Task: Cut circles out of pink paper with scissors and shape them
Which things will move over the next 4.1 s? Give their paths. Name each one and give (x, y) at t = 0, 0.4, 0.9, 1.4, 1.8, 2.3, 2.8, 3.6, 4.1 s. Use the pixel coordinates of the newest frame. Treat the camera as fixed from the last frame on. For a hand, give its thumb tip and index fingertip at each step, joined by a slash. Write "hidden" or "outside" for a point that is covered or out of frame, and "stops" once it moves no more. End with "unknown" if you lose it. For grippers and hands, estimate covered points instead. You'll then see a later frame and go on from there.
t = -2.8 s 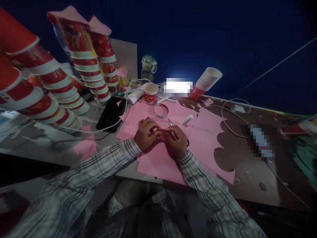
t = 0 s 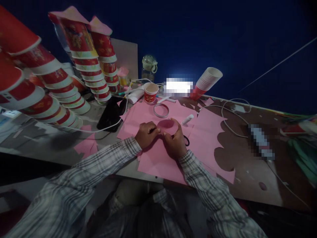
right hand: (165, 133)/(171, 119) (166, 133)/(171, 118) (164, 133)/(171, 119) (164, 131)/(171, 118) (164, 132)/(170, 119) (166, 131)/(170, 119) (164, 134)/(170, 119) (165, 132)/(163, 125) unknown

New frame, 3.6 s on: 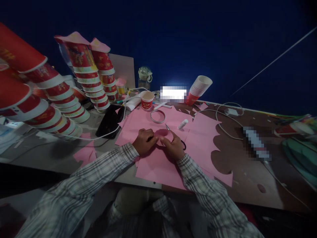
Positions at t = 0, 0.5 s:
left hand: (157, 137)/(151, 142) (154, 130)/(153, 136)

